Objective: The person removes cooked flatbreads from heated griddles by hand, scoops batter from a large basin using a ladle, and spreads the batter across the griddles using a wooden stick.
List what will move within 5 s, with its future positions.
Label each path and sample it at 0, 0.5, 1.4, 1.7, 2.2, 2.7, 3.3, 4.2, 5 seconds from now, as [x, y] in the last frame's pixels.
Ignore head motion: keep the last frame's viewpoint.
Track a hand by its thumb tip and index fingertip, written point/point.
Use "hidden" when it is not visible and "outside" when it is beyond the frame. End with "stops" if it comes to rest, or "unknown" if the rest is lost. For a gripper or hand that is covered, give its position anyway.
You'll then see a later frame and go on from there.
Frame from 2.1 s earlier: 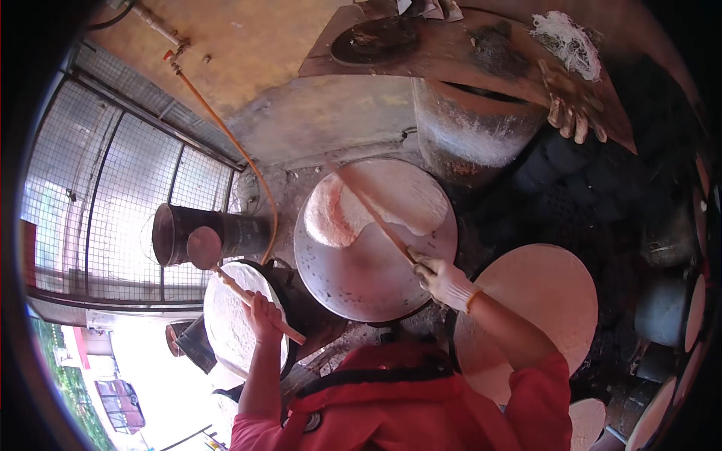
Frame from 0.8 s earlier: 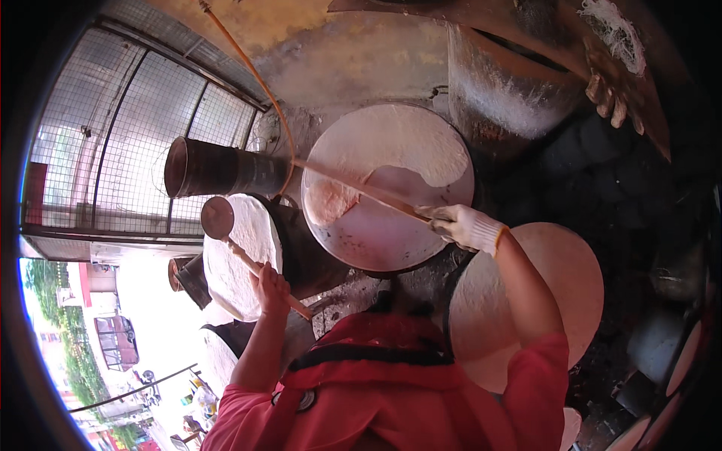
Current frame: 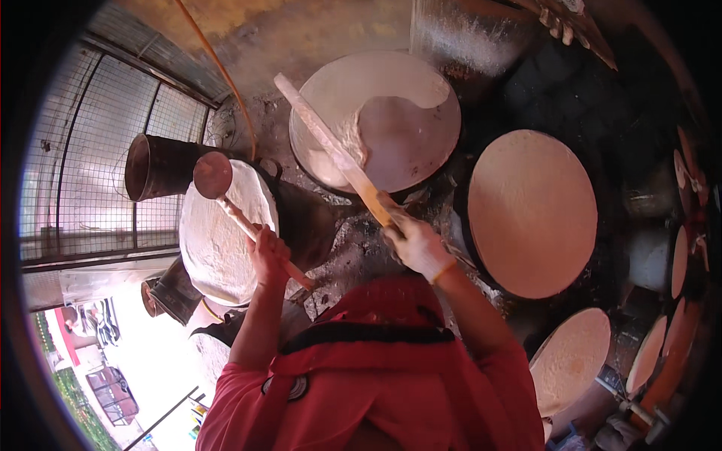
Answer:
ladle with wooden handle: [236, 214] [201, 263] [233, 264] [246, 262] [267, 259] [282, 247] [312, 230] [328, 176] [302, 247]
flat wooden spreading stick: [341, 156] [328, 196] [421, 190] [419, 209] [435, 127] [427, 126] [390, 155] [429, 170] [363, 168]
left hand: [264, 228]/[260, 230] [226, 271]/[223, 269] [267, 273]/[261, 274] [279, 272]/[273, 273] [295, 270]/[290, 270] [311, 266]/[305, 265] [333, 252]/[330, 251] [339, 185]/[335, 201] [307, 269]/[307, 279]
right hand: [392, 231]/[386, 207] [369, 272]/[371, 251] [454, 269]/[458, 254] [445, 283]/[448, 264] [440, 180]/[448, 164] [431, 175]/[423, 167] [406, 223]/[410, 204] [438, 234]/[435, 218] [401, 220]/[397, 203]

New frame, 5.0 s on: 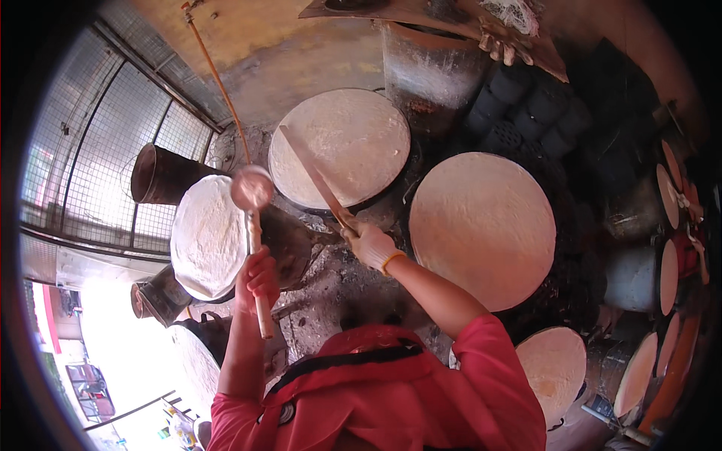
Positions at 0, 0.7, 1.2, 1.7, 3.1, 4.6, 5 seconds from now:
ladle with wooden handle: [255, 233] [206, 348] [223, 408] [194, 405] [236, 434] outside outside
flat wooden spreading stick: [319, 184] [345, 224] [234, 324] [209, 427] [229, 445] outside outside
large round flatbread: [211, 238] [211, 238] [211, 238] [211, 238] outside hidden hidden
large round flatbread: [551, 374] [551, 374] [551, 374] [551, 374] [551, 374] [501, 447] hidden
left hand: [258, 253]/[254, 259] [227, 376]/[226, 372] [234, 419]/[233, 420] [216, 424]/[215, 422] [226, 443]/[226, 445] outside outside
right hand: [348, 229]/[348, 216] [365, 286]/[371, 266] [289, 373]/[284, 353] [220, 372]/[217, 361] outside outside unknown

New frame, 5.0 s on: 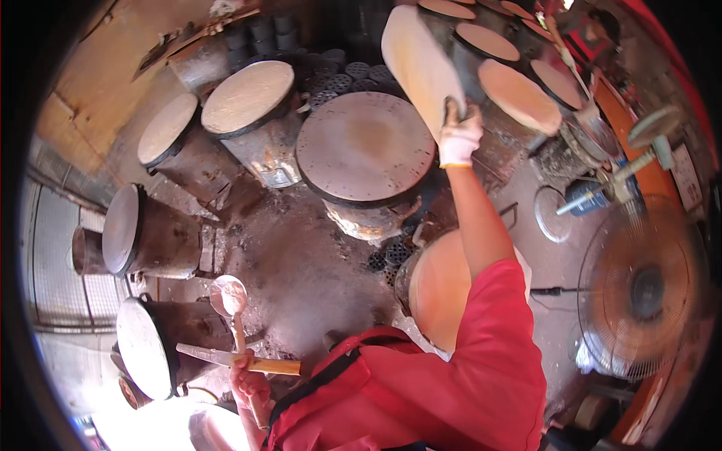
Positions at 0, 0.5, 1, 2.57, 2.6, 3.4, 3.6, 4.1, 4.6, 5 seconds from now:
ladle with wooden handle: [238, 331] [259, 299] [302, 296] [291, 431] [294, 427] [258, 421] [246, 429] outside outside outside
flat wooden spreading stick: [238, 361] [245, 328] [283, 323] [265, 407] [267, 410] [267, 386] [253, 393] [218, 424] [178, 386] [205, 380]
large round flatbread: [423, 73] [482, 272] [464, 282] hidden hidden hidden [487, 272] stops
left hand: [242, 357]/[243, 359] [244, 325]/[258, 325] [280, 317]/[299, 321] [301, 423]/[302, 425] [301, 423]/[301, 425] [255, 415]/[264, 418] [242, 421]/[251, 422] [223, 443]/[224, 445] [248, 446]/[251, 447] outside
right hand: [452, 102]/[462, 103] [551, 300]/[548, 302] [514, 328]/[516, 335] [293, 391]/[283, 386] [292, 393]/[282, 388] [278, 369]/[272, 372] [265, 365]/[257, 372] [239, 376]/[231, 386] [235, 376]/[233, 377] [253, 373]/[245, 368]

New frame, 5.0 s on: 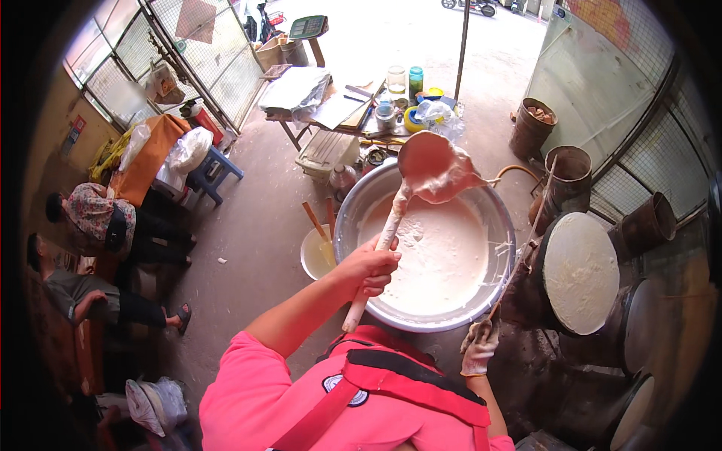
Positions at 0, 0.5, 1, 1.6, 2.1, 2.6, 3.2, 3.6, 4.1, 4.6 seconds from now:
ladle with wooden handle: [397, 212] [404, 226] [547, 336] outside outside outside outside outside outside outside
flat wooden spreading stick: [527, 248] [516, 272] [575, 353] outside outside outside outside outside outside outside
left hand: [399, 256]/[396, 250] [407, 263]/[402, 259] [532, 355]/[532, 352] outside outside outside outside outside outside outside
right hand: [487, 321]/[496, 307] [483, 339]/[478, 336] [527, 400]/[530, 393] outside outside outside outside outside outside outside

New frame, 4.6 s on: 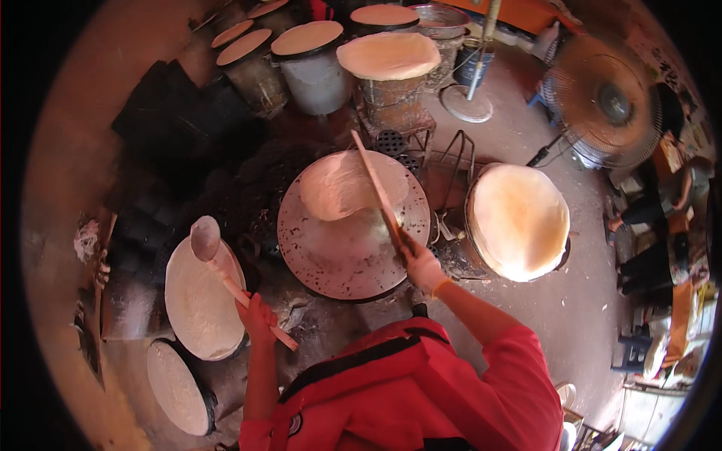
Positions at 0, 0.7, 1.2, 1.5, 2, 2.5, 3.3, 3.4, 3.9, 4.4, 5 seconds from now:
ladle with wooden handle: [229, 282] [261, 320] [266, 331] [269, 334] [270, 338] [281, 348] [270, 370] [265, 387] [258, 405] [271, 410] [300, 389]
flat wooden spreading stick: [381, 195] [347, 210] [357, 221] [341, 209] [362, 225] [362, 229] [328, 287] [322, 296] [389, 288] [410, 288] [433, 250]
left hand: [259, 294]/[252, 294] [291, 317]/[283, 322] [293, 322]/[286, 329] [294, 325]/[287, 333] [292, 327]/[287, 335] [305, 336]/[299, 344] [298, 367]/[291, 370] [292, 383]/[286, 385] [285, 401]/[278, 403] [295, 402]/[289, 404] [328, 382]/[322, 385]
right hand: [395, 253]/[394, 234] [404, 229]/[392, 221] [416, 221]/[400, 217] [401, 207]/[387, 207] [422, 200]/[409, 205] [416, 203]/[401, 209] [393, 324]/[378, 303] [384, 333]/[370, 316] [442, 341]/[432, 314] [461, 333]/[451, 311] [479, 285]/[473, 269]

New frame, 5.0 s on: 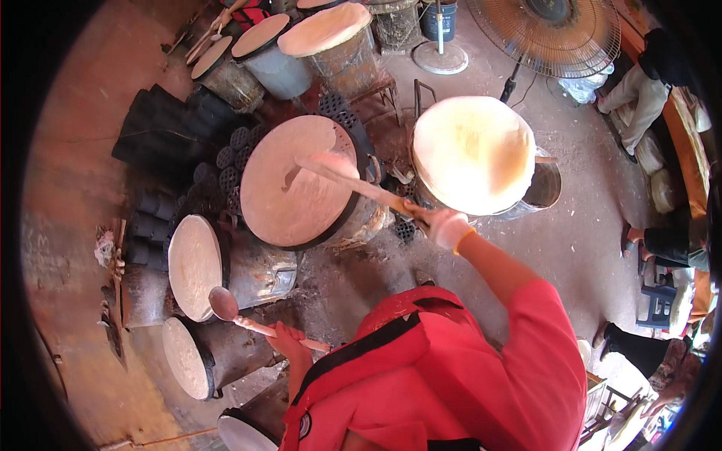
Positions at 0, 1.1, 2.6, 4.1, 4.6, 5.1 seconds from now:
ladle with wooden handle: [255, 326] [287, 271] [236, 286] outside [227, 449] outside
flat wooden spreading stick: [361, 187] [330, 193] [306, 177] [261, 419] [212, 420] [223, 431]
left hand: [280, 320]/[275, 324] [311, 282]/[304, 278] [259, 311]/[256, 298] outside [230, 444]/[233, 446] outside
right hand: [417, 217]/[412, 202] [355, 223]/[351, 204] [345, 202]/[342, 190] [275, 396]/[268, 393] [221, 403]/[225, 404] [233, 417]/[233, 416]

